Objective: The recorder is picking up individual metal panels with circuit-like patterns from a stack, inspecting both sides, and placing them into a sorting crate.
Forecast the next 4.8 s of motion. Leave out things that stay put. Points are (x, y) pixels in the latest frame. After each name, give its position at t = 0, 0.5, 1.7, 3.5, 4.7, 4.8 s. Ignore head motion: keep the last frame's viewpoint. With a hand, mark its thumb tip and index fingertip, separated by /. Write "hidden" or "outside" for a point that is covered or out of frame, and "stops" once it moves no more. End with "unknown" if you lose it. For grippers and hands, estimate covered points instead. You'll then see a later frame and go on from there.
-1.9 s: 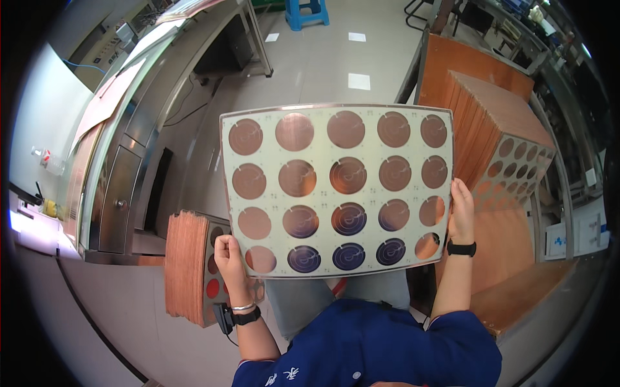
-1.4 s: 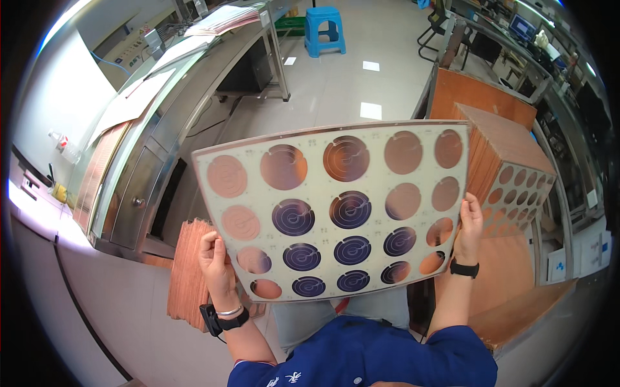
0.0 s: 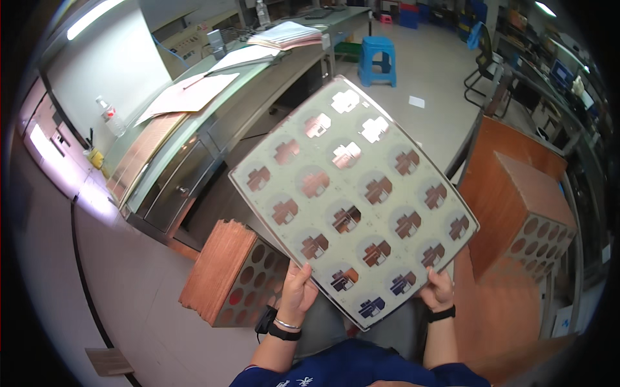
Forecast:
green panel with copper circuit patterns: (356, 201) (356, 200) (545, 321) (535, 254) stops
green panel with copper circuit patterns: hidden hidden (392, 237) (375, 229) stops
pink paper sheet: (189, 95) (189, 95) (189, 95) (189, 95) (401, 246) (410, 244)
left hand: (309, 266)/(308, 244) (304, 261)/(306, 243) (302, 257)/(308, 250) (211, 116)/(205, 107) (352, 289)/(362, 284) (353, 289)/(362, 283)
right hand: (433, 272)/(428, 252) (426, 281)/(420, 260) (526, 314)/(525, 310) (472, 277)/(472, 267) (418, 258)/(414, 252) (430, 256)/(427, 248)

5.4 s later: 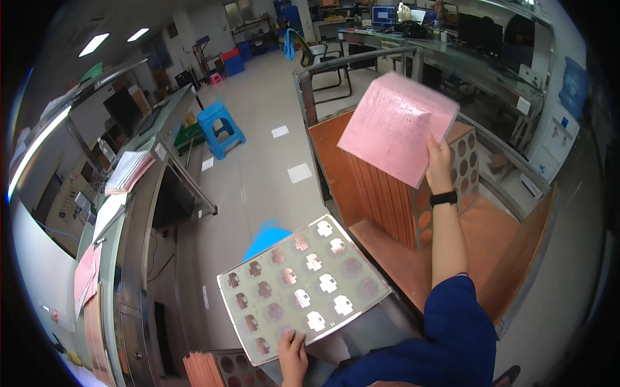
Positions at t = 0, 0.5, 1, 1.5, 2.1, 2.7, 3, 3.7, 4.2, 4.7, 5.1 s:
green panel with copper circuit patterns: (298, 287) (299, 288) (299, 288) (296, 291) (292, 292) (296, 295) (307, 287) (295, 282) (282, 293) (248, 253) (247, 270)
pink paper sheet: (399, 126) (394, 140) stops
left hand: (300, 344)/(301, 335) (300, 347)/(301, 337) (249, 351)/(243, 342) (242, 344)/(243, 344) (236, 344)/(244, 345) (232, 354)/(240, 354) (213, 345)/(218, 340) (208, 331)/(214, 324) (204, 336)/(211, 328) (241, 332)/(246, 310) (230, 335)/(230, 320)
right hand: (427, 137)/(422, 130) (408, 138)/(413, 135) (379, 236)/(376, 226) (361, 270)/(355, 254) (373, 250)/(368, 239) (379, 245)/(372, 249) (374, 246)/(363, 247) (385, 238)/(375, 229) (360, 247)/(349, 249) (335, 266)/(322, 253) (363, 250)/(348, 243)

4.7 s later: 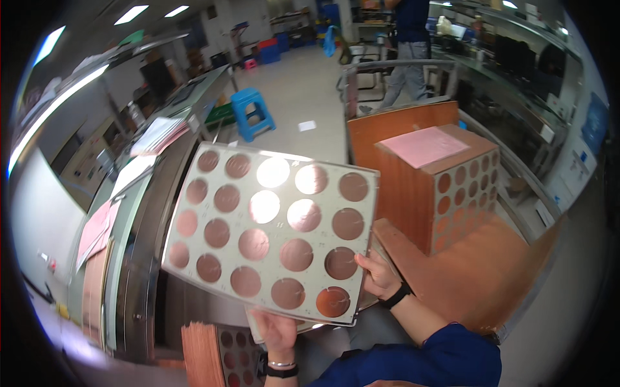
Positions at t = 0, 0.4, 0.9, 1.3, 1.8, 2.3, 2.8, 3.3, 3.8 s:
green panel with copper circuit patterns: (273, 230) (266, 249) (274, 252) (283, 256) (305, 269) (297, 257) (266, 243) (374, 168) (534, 220)
left hand: (250, 309)/(260, 288) (236, 311)/(238, 297) (235, 316)/(244, 305) (220, 304)/(225, 294) (231, 291)/(220, 279) (235, 298)/(234, 283) (224, 299)/(217, 285) (262, 299)/(266, 289) (273, 311)/(278, 305)
right hand: (359, 256)/(347, 242) (387, 245)/(374, 237) (382, 227)/(366, 226) (374, 227)/(363, 218) (375, 219)/(370, 209) (372, 223)/(356, 219) (350, 300)/(334, 289) (416, 251)/(410, 236) (494, 241)/(494, 237)

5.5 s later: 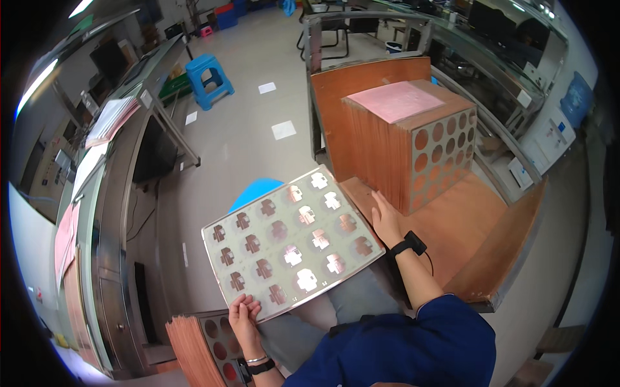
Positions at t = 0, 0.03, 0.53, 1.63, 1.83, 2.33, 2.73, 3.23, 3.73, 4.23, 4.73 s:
green panel with copper circuit patterns: (289, 245) (288, 245) (282, 247) (278, 249) (277, 248) (284, 249) (286, 253) (240, 263) (257, 264) (223, 236) (234, 218)
left hand: (242, 304)/(244, 297) (239, 304)/(240, 297) (228, 302)/(229, 298) (227, 298)/(226, 299) (226, 297)/(228, 301) (222, 304)/(227, 306) (213, 307)/(223, 308) (186, 308)/(182, 304) (198, 314)/(192, 299) (227, 301)/(220, 283) (225, 296)/(212, 281)
right hand: (378, 208)/(379, 191) (374, 212)/(373, 196) (359, 226)/(357, 211) (363, 222)/(359, 208) (368, 215)/(364, 204) (387, 190)/(375, 189) (389, 192)/(376, 198) (405, 173)/(400, 158) (380, 180)/(360, 175) (338, 228)/(327, 218) (344, 256)/(332, 246)

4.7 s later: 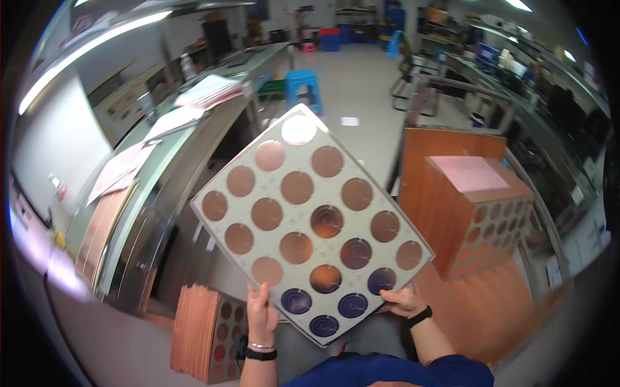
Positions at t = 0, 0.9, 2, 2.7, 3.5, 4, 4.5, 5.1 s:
green panel with copper circuit patterns: (312, 224) (544, 254) (493, 228) stops
green panel with copper circuit patterns: hidden (340, 266) (339, 267) (331, 267) (333, 268) (366, 257) (352, 253) (339, 255)
left hand: (264, 288)/(257, 271) (278, 295)/(283, 290) (244, 298)/(244, 290) (255, 293)/(257, 295) (227, 273)/(230, 268) (229, 278)/(230, 261) (245, 288)/(240, 269) (239, 293)/(229, 276)
right hand: (383, 293)/(376, 281) (503, 279)/(502, 274) (415, 264)/(419, 249) (409, 263)/(408, 254) (433, 246)/(425, 244) (457, 233)/(452, 229) (447, 244)/(443, 238) (438, 249)/(434, 237)

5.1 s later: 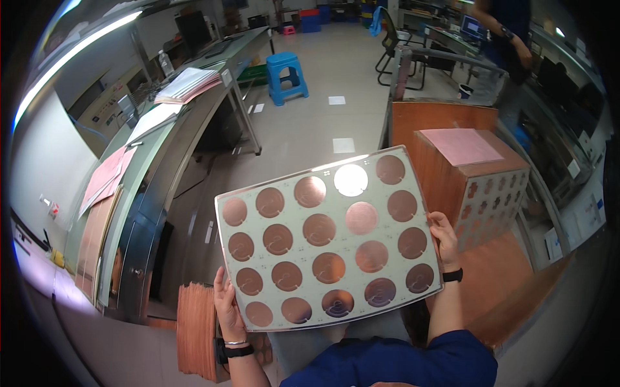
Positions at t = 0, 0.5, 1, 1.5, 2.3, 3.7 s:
green panel with copper circuit patterns: (326, 242) (333, 244) (370, 221) (535, 212) (489, 207) (487, 204)
left hand: (233, 286)/(222, 269) (237, 285)/(228, 266) (230, 274)/(221, 256) (275, 281)/(277, 271) (257, 288)/(259, 279) (232, 370)/(218, 361)
right hand: (435, 228)/(430, 216) (437, 230)/(433, 208) (472, 237)/(462, 231) (529, 259)/(524, 254) (448, 229)/(467, 217) (295, 325)/(273, 315)

